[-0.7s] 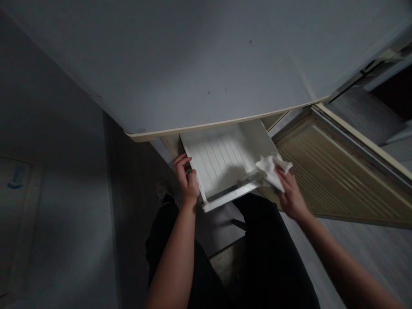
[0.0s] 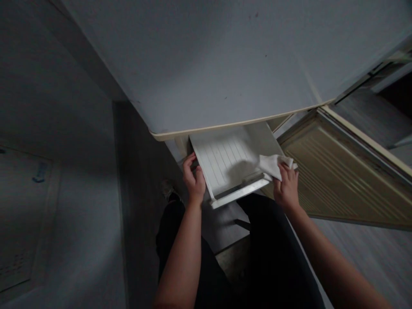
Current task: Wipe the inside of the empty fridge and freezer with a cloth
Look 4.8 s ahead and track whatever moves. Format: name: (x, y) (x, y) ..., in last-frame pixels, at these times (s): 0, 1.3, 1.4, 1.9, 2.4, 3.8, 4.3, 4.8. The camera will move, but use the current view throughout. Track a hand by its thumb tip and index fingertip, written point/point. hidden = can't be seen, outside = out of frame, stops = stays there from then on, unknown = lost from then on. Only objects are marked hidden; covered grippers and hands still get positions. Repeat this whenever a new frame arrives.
white cloth: (276, 165) (198, 164) (198, 164) (200, 167) (200, 164) (203, 173) (201, 188) (228, 218)
white plastic freezer drawer: (236, 160) (242, 160) (244, 160) (243, 159) (244, 159) (241, 157) (243, 155) (245, 154)
left hand: (200, 167)/(195, 157) (200, 174)/(196, 170) (195, 172)/(195, 169) (185, 174)/(181, 171) (193, 172)/(193, 171) (207, 171)/(203, 163) (203, 205)/(205, 199) (220, 234)/(213, 214)
right hand: (275, 178)/(275, 165) (222, 190)/(221, 176) (222, 190)/(221, 176) (222, 191)/(221, 177) (222, 191)/(221, 178) (220, 192)/(217, 183) (220, 191)/(217, 183) (233, 228)/(233, 207)

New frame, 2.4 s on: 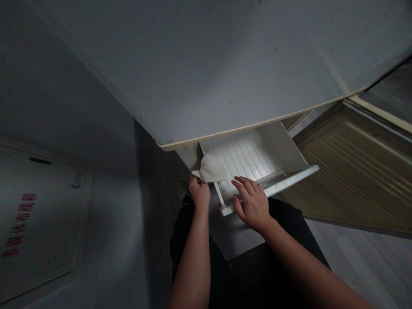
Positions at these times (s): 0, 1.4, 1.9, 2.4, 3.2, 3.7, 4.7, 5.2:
white cloth: (211, 168) (214, 177) (213, 193) (241, 227) (251, 253) (265, 223) (242, 236) (254, 231)
left hand: (204, 177)/(204, 175) (218, 175)/(214, 167) (215, 210)/(217, 204) (233, 243)/(225, 221) (234, 230)/(227, 222) (260, 228)/(264, 221) (247, 216)/(248, 209) (262, 223)/(261, 213)
right hand: (234, 196)/(232, 182) (232, 197)/(228, 187) (232, 196)/(228, 188) (246, 238)/(245, 215) (268, 223)/(267, 230) (269, 211)/(265, 221) (243, 234)/(240, 226) (248, 221)/(248, 219)

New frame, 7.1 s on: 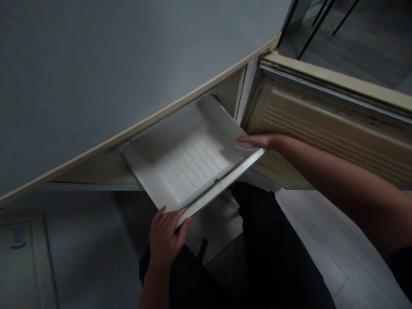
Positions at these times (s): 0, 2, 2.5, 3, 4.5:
white cloth: (245, 145) (194, 220) hidden hidden (219, 147)
white plastic freezer drawer: (192, 160) (195, 158) (186, 148) (177, 139) (177, 139)
white plastic freezer drawer: hidden hidden hidden (173, 167) (205, 172)
left hand: (189, 218)/(188, 212) (137, 228)/(144, 212) (147, 214)/(160, 206) (168, 205)/(172, 199) (219, 199)/(221, 196)
right hand: (241, 132)/(243, 134) (203, 200)/(186, 196) unknown

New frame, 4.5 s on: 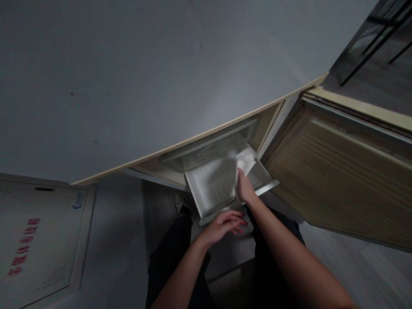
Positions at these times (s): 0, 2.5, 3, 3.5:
white cloth: (245, 162) (195, 188) (211, 213) (249, 188)
left hand: (237, 213)/(239, 211) (187, 191)/(182, 185) (204, 197)/(199, 188) (209, 202)/(201, 191)
right hand: (229, 168)/(224, 167) (192, 206)/(191, 197) (220, 223)/(212, 214) (254, 202)/(250, 189)

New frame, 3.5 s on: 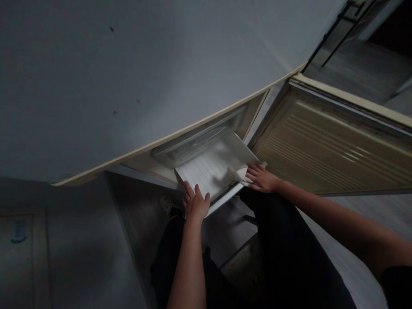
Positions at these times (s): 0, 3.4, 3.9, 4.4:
left hand: (207, 194)/(196, 185) (205, 199)/(197, 182) (207, 196)/(197, 182) (183, 188)/(183, 186)

